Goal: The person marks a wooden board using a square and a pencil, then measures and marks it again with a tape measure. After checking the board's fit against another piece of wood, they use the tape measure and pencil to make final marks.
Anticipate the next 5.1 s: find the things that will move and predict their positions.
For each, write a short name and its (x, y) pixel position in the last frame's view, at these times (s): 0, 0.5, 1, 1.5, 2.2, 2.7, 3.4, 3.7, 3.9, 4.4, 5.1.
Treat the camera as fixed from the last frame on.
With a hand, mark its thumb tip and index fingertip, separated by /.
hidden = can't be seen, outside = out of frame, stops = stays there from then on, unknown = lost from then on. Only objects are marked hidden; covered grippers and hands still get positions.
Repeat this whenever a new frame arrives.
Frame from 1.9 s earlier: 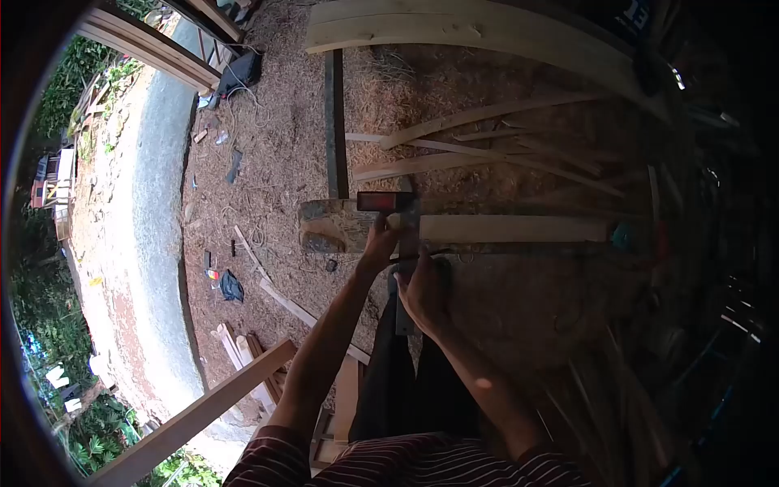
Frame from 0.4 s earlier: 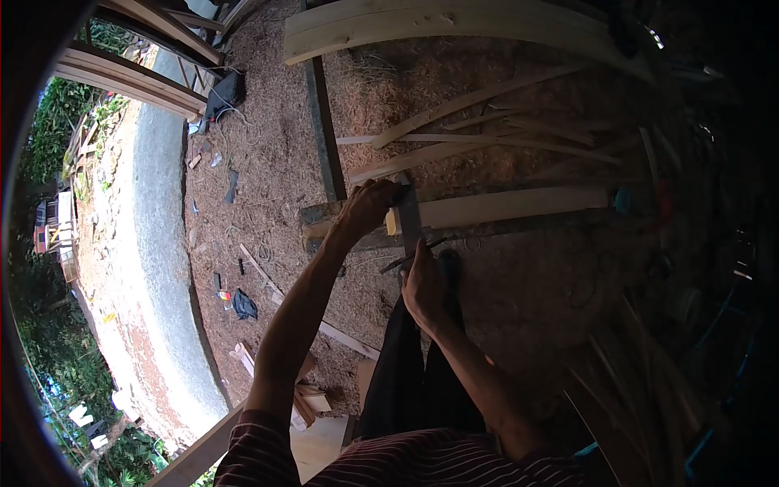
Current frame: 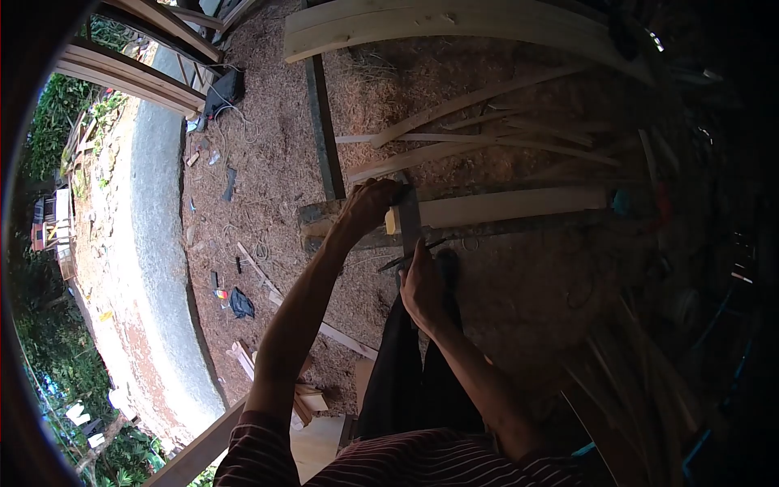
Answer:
black pencil: (410, 256) (411, 255) (411, 255) (411, 255) (458, 222) (452, 219) (446, 219) (445, 220) (445, 220) (444, 228) (434, 264)
left hand: (393, 200)/(403, 189) (390, 200)/(400, 190) (391, 205)/(404, 188) (408, 225)/(402, 184) stops
right hand: (404, 271)/(423, 240) (409, 270)/(425, 238) (409, 271)/(426, 241) (406, 270)/(426, 240) (441, 215)/(442, 205) (432, 212)/(432, 208) (426, 213)/(427, 206) (426, 213)/(427, 206) (428, 213)/(428, 206) (428, 222)/(429, 215) (425, 257)/(426, 249)

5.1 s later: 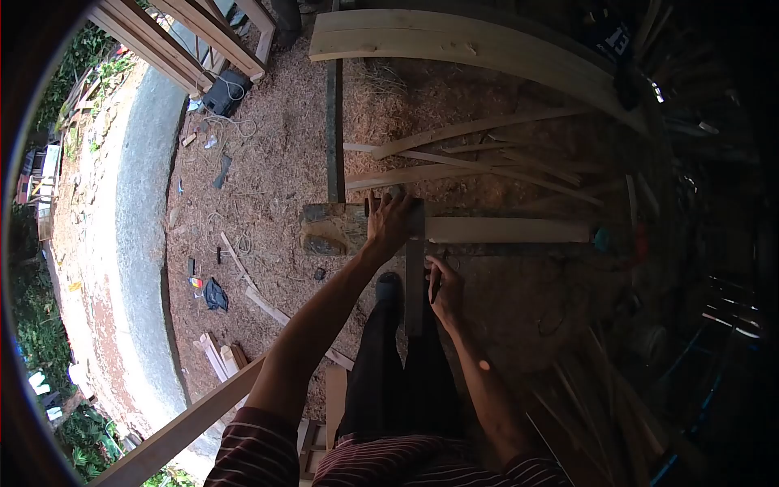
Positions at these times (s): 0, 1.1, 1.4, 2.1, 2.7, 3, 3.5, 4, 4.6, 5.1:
metal try square with red handle: (415, 243) (349, 234) (356, 240) (347, 238) stops
black pencil: (435, 275) (386, 256) (412, 263) (470, 216) (476, 222) (476, 220) (475, 219) (491, 213) (496, 204) (526, 227)
short wooden board with reddish grain: (500, 230) (500, 230) (500, 230) (496, 237) (490, 245) (490, 249) (493, 249) (493, 251) (487, 240) (493, 240)
left hand: (414, 231)/(414, 198) (321, 228)/(322, 209) (325, 230)/(326, 209) (406, 257)/(407, 227) (402, 268)/(406, 244) (401, 269)/(406, 233) (410, 274)/(414, 222) (410, 275)/(413, 224) (406, 257)/(410, 204) (417, 262)/(422, 217)
right hand: (427, 268)/(428, 261) (382, 269)/(385, 248) (407, 278)/(410, 274) (466, 248)/(468, 226) (464, 269)/(472, 228) (465, 276)/(471, 228) (468, 274)/(474, 227) (494, 276)/(491, 220) (481, 261)/(491, 212) (521, 263)/(522, 234)

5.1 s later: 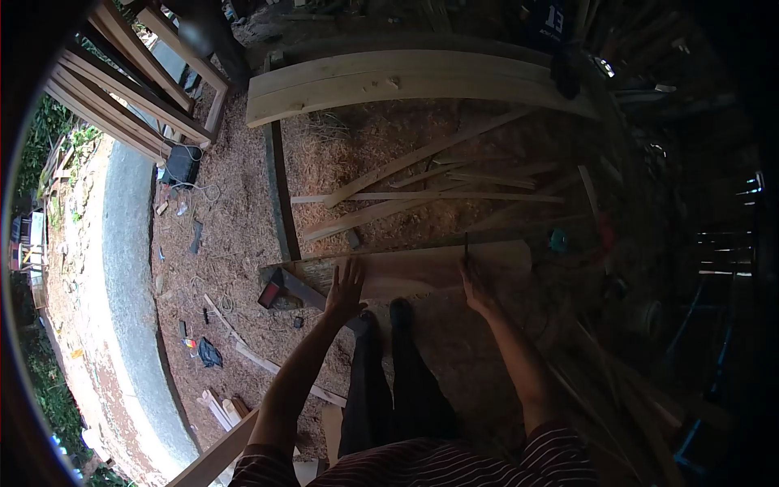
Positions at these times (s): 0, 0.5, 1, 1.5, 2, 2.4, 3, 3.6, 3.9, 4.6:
black pencil: (466, 251) (402, 307) (384, 306) (459, 283) (466, 266) stops
teal and pink tape measure: (557, 240) (557, 240) (557, 240) (557, 240) (557, 240) (557, 240) (558, 241) (555, 260) (558, 247) (455, 334)
left hand: (364, 305)/(359, 264) (392, 322)/(387, 300) (359, 311)/(360, 309) (441, 285)/(441, 283) (452, 268)/(451, 262) (451, 270)/(451, 258) (555, 247)/(552, 244) (556, 244)/(544, 242) (580, 251)/(558, 230) (487, 362)/(464, 333)
right hand: (468, 287)/(462, 259) (414, 311)/(414, 305) (408, 313)/(408, 305) (482, 287)/(483, 279) (490, 264)/(487, 256) (504, 270)/(501, 254) (568, 251)/(574, 232) (562, 264)/(565, 245) (568, 266)/(563, 242) (466, 340)/(456, 329)

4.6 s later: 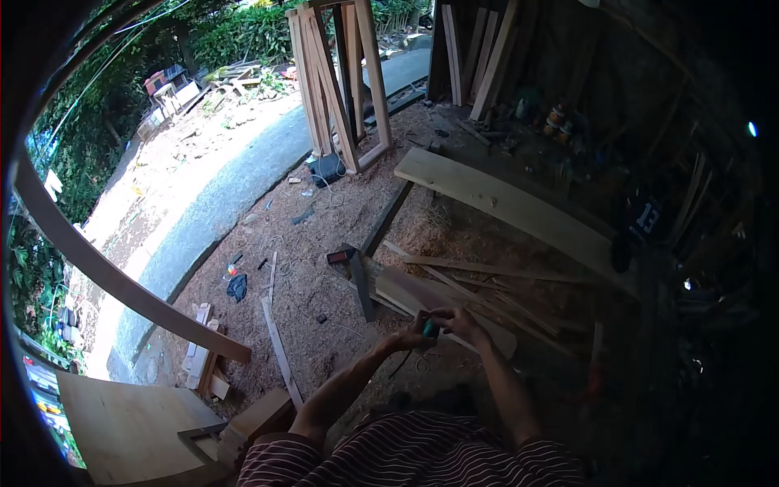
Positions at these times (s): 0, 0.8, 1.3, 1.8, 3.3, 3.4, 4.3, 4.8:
black pencil: (467, 325) (467, 325) (467, 325) (467, 325) (467, 325) (467, 325) (467, 325) (439, 270)
teal and pink tape measure: (430, 328) (392, 314) (374, 307) (379, 306) (398, 313) (402, 305) (395, 296) (392, 294)
left hand: (438, 340)/(435, 323) (402, 314)/(399, 303) (380, 299)/(383, 300) (384, 296)/(387, 300) (405, 309)/(403, 292) (412, 291)/(409, 290) (405, 291)/(398, 285) (399, 288)/(392, 284)
right hand: (434, 319)/(433, 315) (396, 308)/(398, 303) (397, 279)/(400, 275) (396, 274)/(403, 269) (404, 291)/(400, 300) (411, 291)/(403, 302) (472, 336)/(478, 321) (439, 284)/(442, 280)

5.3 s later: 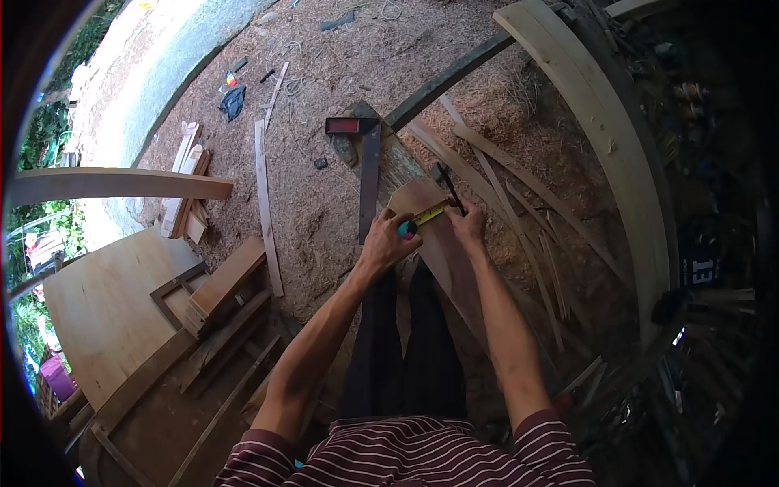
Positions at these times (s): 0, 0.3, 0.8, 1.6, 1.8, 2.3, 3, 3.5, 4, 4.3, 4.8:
teal and pink tape measure: (405, 229) (395, 230) (394, 234) (395, 238) stops
left hand: (416, 239)/(409, 217) (413, 237)/(417, 219) (410, 239)/(418, 218) (437, 241)/(435, 210) (439, 239)/(434, 207) (438, 238)/(433, 209) (406, 247)/(407, 224) (405, 246)/(407, 223) (405, 247)/(407, 223) (404, 248)/(406, 223) (414, 246)/(418, 219)

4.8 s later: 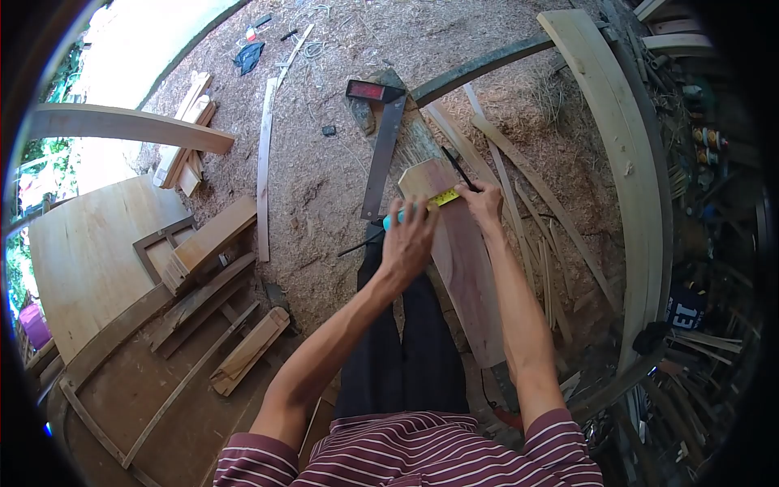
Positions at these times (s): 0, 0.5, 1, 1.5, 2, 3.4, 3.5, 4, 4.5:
black pencil: (460, 170) (459, 170) (457, 170) (490, 176) (481, 183) stops
left hand: (424, 228)/(434, 201) (449, 232)/(449, 199) (445, 232)/(449, 196) (448, 229)/(447, 196) stops
right hand: (457, 187)/(462, 189) (457, 187)/(463, 186) (456, 188)/(462, 186) (469, 174)/(464, 174) (457, 185)/(458, 181) stops

